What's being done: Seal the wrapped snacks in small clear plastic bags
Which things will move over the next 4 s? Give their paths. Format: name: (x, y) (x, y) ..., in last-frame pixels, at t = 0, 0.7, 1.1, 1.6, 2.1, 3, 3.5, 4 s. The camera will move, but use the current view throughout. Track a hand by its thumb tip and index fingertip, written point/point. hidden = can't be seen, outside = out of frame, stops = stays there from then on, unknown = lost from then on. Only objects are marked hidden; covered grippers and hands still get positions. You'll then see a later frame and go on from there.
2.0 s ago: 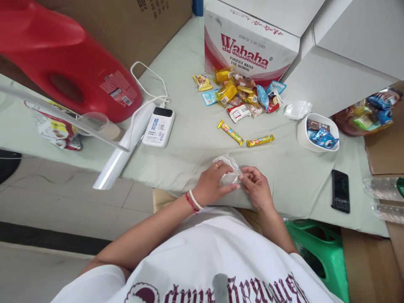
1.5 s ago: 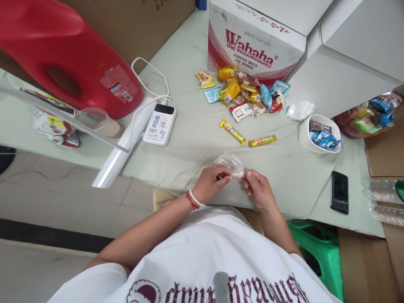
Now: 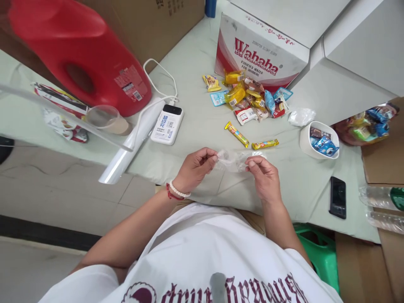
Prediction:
clear plastic wrap sheet: (234, 161) (237, 165) (244, 162) (245, 161) (238, 153) (234, 169) (229, 177) (235, 175)
left hand: (222, 158)/(219, 160) (227, 167)/(215, 175) (242, 167)/(235, 166) (233, 167)/(232, 167) (212, 147)/(206, 153) (213, 166)/(210, 174) (202, 161)/(204, 163) (219, 138)/(215, 147)
right hand: (251, 162)/(247, 164) (245, 159)/(246, 161) (254, 164)/(253, 169) (272, 165)/(259, 161) (266, 159)/(261, 162) (253, 176)/(251, 177) (253, 179)/(256, 161) (267, 154)/(265, 154)

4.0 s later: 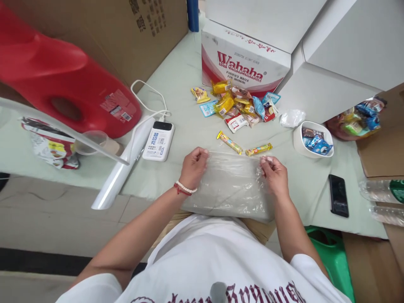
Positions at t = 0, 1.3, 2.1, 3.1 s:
clear plastic wrap sheet: (231, 185) (226, 181) (228, 173) (226, 168)
red and white snack packet with barcode: (237, 123) (238, 159) (227, 173) (224, 171)
left hand: (210, 151)/(208, 159) (211, 181)/(214, 163) (201, 179)/(196, 186) (219, 178)/(225, 178)
right hand: (261, 160)/(260, 160) (242, 163)/(239, 156) (257, 190)/(253, 191) (232, 174)/(224, 171)

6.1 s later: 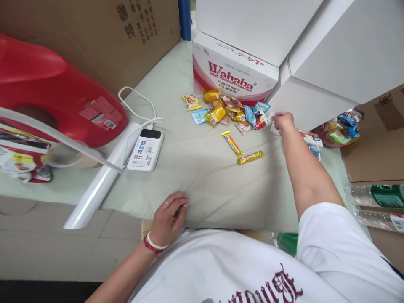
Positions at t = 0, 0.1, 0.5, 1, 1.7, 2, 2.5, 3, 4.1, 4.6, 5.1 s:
clear plastic wrap sheet: hidden hidden (247, 165) (240, 178) (219, 178) (211, 176) (224, 178) (215, 173) (222, 173) (213, 176) (214, 188)
red and white snack packet with picture: (261, 120) (261, 120) (261, 120) (261, 120) (261, 120) (261, 120) (261, 120) (261, 120) (261, 120) (261, 120) (238, 147)
left hand: (184, 205)/(189, 204) (183, 205)/(188, 205) (225, 175)/(220, 169) (218, 167)/(218, 167) (213, 165)/(211, 170) (206, 160)/(203, 169) (203, 178)/(197, 183) (188, 162)/(183, 171) (203, 188)/(204, 185) (188, 199)/(195, 189) (189, 198)/(190, 181)

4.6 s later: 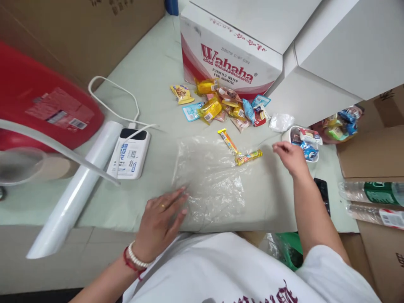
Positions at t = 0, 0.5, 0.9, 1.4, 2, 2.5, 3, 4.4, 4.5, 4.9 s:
clear plastic wrap sheet: (210, 181) (211, 192) (210, 185) (209, 182) (210, 164) (209, 161) (205, 174) (228, 179) (226, 178) (228, 174)
red and white snack packet with picture: (261, 117) (236, 148) (210, 181) (214, 176) (214, 176) (214, 176) (210, 173) (226, 180) (224, 178) (228, 174)
left hand: (183, 208)/(190, 197) (183, 206)/(184, 186) (184, 207)/(183, 182) (175, 222)/(182, 200) (174, 166)/(171, 173) (195, 168)/(174, 149) (184, 169)/(184, 166) (219, 174)/(221, 173) (219, 173)/(218, 167) (223, 174)/(221, 169)

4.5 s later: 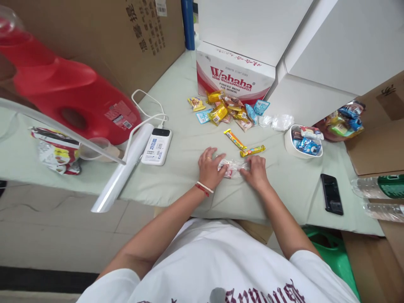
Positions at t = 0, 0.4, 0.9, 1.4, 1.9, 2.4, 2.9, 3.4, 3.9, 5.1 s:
clear plastic wrap sheet: (232, 169) (232, 163) (252, 168) (320, 136) (297, 139) (302, 136) stops
clear plastic wrap sheet: (266, 121) (266, 121) (266, 121) (266, 121) (266, 121) (266, 121) (266, 121) (266, 121) (264, 123) (224, 163)
red and white snack packet with picture: (230, 170) (232, 163) (252, 168) (320, 136) (297, 139) (302, 136) stops
left hand: (225, 164)/(224, 159) (228, 164)/(226, 160) (227, 190)/(231, 172) (186, 187)/(190, 183) (187, 188)/(192, 185) (187, 188)/(192, 186) (187, 188)/(193, 186) (187, 188)/(193, 187) (184, 191)/(189, 189) (189, 159)/(186, 164)
right hand: (240, 167)/(243, 162) (239, 170)/(233, 167) (259, 169)/(257, 164) (327, 134)/(329, 130) (296, 131)/(296, 132) (297, 144)/(298, 139) (300, 138)/(307, 135) (305, 123)/(310, 121) (266, 122)/(265, 122) (266, 163)/(267, 163)

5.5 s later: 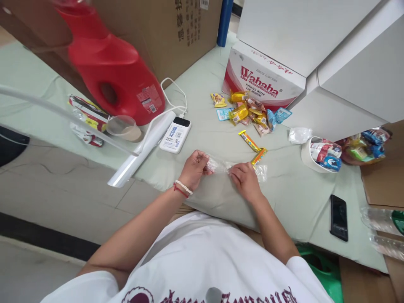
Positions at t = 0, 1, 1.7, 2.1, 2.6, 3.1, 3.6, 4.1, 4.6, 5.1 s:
clear plastic wrap sheet: (226, 167) (243, 181) (237, 178) (232, 177) (238, 173) (231, 177) (237, 181) (229, 182) (230, 171) (232, 169)
light blue snack packet: (271, 119) (271, 119) (271, 119) (271, 119) (271, 119) (271, 119) (253, 144) (229, 177) stops
left hand: (213, 153)/(204, 157) (223, 166)/(220, 171) (207, 150)/(206, 156) (220, 167)/(212, 154) (228, 173)/(230, 173) (213, 187)/(218, 169) (213, 192)/(217, 170) (203, 201)/(211, 179) (202, 178)/(200, 183) (205, 160)/(201, 155)
right hand: (232, 174)/(228, 173) (268, 171)/(267, 170) (260, 171)/(261, 175) (252, 174)/(253, 167) (250, 175)/(255, 169) (289, 155)/(291, 154) unknown

